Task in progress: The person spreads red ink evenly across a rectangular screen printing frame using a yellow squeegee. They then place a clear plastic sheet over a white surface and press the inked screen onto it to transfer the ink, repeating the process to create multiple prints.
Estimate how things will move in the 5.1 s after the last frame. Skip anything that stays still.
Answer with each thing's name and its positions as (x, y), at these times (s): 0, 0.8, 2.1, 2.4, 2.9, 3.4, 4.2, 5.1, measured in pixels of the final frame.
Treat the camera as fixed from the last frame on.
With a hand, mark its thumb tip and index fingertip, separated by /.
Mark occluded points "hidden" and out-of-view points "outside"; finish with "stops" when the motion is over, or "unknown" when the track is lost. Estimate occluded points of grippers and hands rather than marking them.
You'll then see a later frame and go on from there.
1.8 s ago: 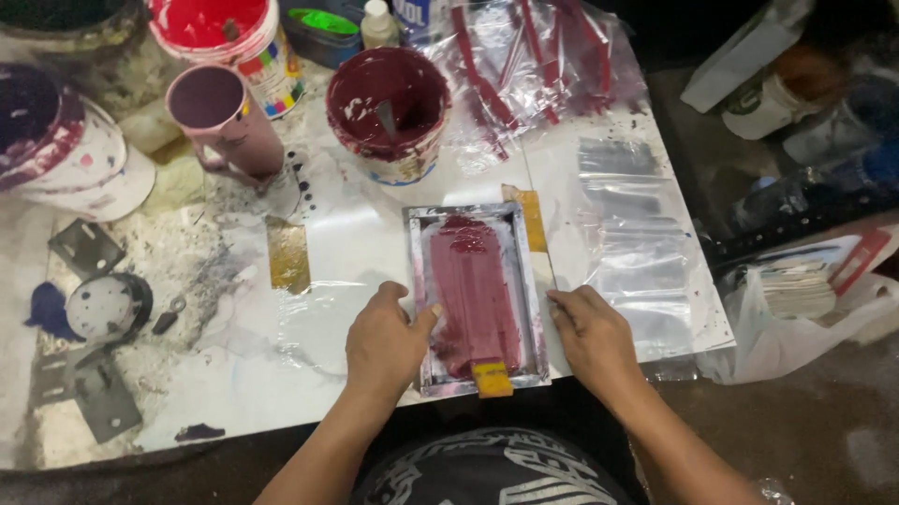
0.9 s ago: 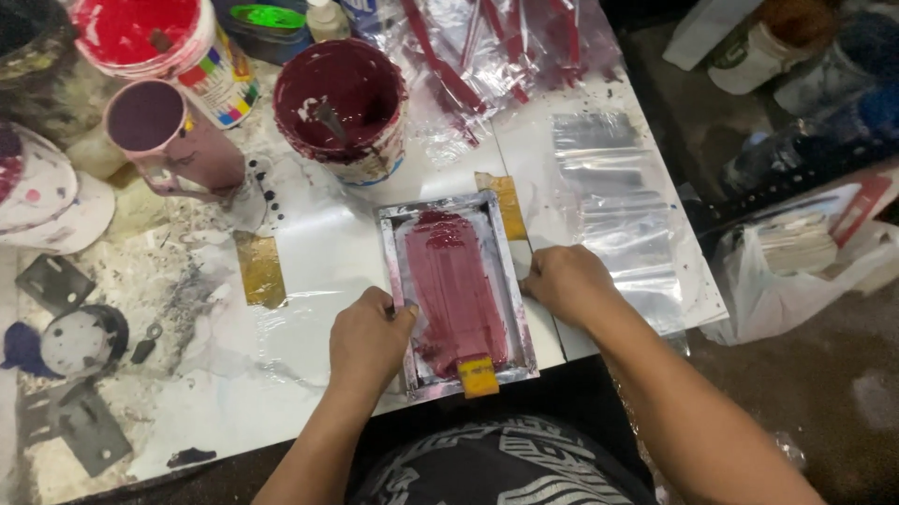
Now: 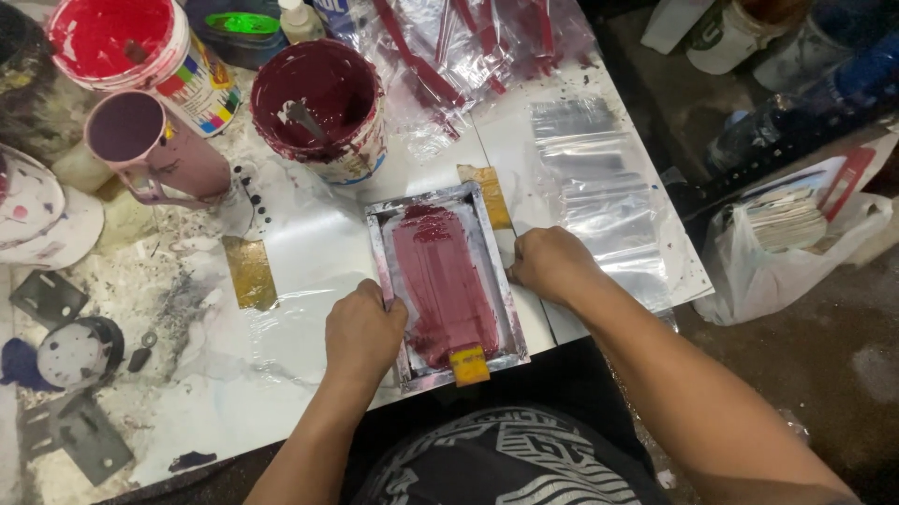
rectangular metal screen printing frame: (447, 286) (442, 280) (349, 310) (367, 311) (374, 311) (376, 309) stops
small yellow squeegee: (468, 365) (461, 365) (371, 394) (386, 396) stops
left hand: (395, 304)/(381, 309) (384, 302)/(374, 302) (295, 338)/(284, 338) (312, 336)/(303, 336) (319, 337)/(313, 344) (325, 333)/(315, 345) (325, 328)/(316, 344) (325, 327)/(319, 338)
right hand: (519, 272)/(524, 273) (516, 275)/(522, 274) (522, 276)/(525, 271) (511, 289)/(510, 277) (462, 388)/(454, 366) (464, 383)/(451, 363) stops

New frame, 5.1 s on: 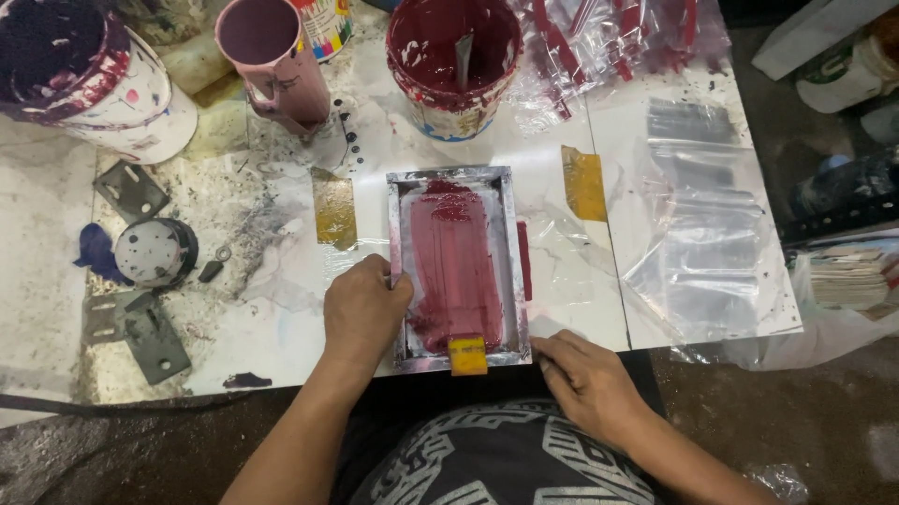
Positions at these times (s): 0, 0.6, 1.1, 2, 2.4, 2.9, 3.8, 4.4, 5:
left hand: (399, 280)/(390, 289) (399, 279)/(389, 290) (400, 280)/(390, 291) (401, 283)/(390, 299) (401, 282)/(389, 299) (402, 282)/(390, 298) (398, 282)/(387, 300) (402, 283)/(385, 297) (400, 313)/(376, 265)
right hand: (544, 362)/(528, 340) (542, 359)/(527, 338) (547, 359)/(532, 338) (544, 362)/(530, 345) (543, 361)/(529, 345) (543, 361)/(529, 344) (542, 360)/(528, 345) (529, 364)/(529, 348) (525, 359)/(525, 330)

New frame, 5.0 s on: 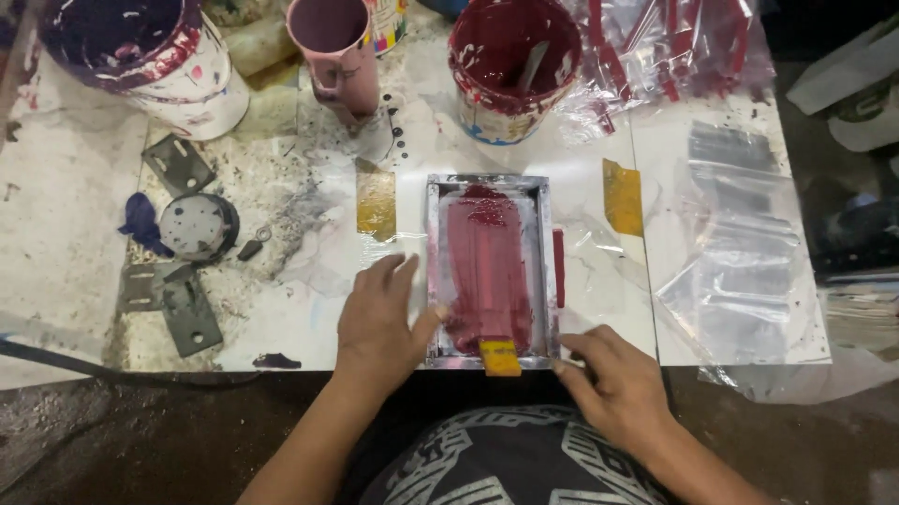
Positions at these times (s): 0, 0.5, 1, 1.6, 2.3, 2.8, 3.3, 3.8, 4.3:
small yellow squeegee: (499, 356) (499, 332) (486, 202) (495, 347) (482, 216) (494, 301) (492, 226) (491, 203) (497, 292)
left hand: (435, 308)/(415, 258) (462, 351)/(436, 277) (457, 367)/(433, 281) stops
right hand: (557, 363)/(559, 335) (503, 329)/(501, 320) (491, 207)/(490, 199) (507, 342)/(514, 348) (492, 218)/(487, 213) (492, 301)/(500, 301) (494, 233)/(501, 233) (490, 207)/(496, 201) (502, 298)/(511, 296)

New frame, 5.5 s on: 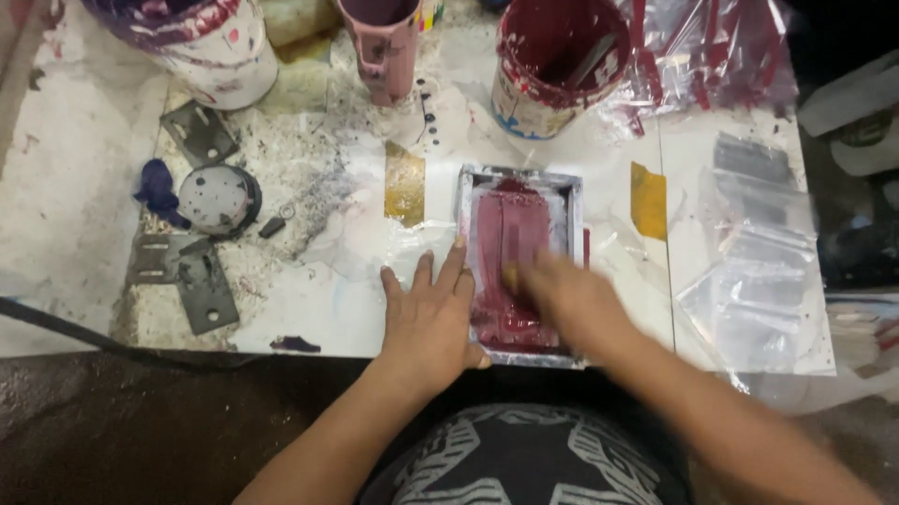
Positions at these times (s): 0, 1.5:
small yellow squeegee: (514, 276) (518, 230)
right hand: (526, 281)/(521, 269) (514, 244)/(518, 235)

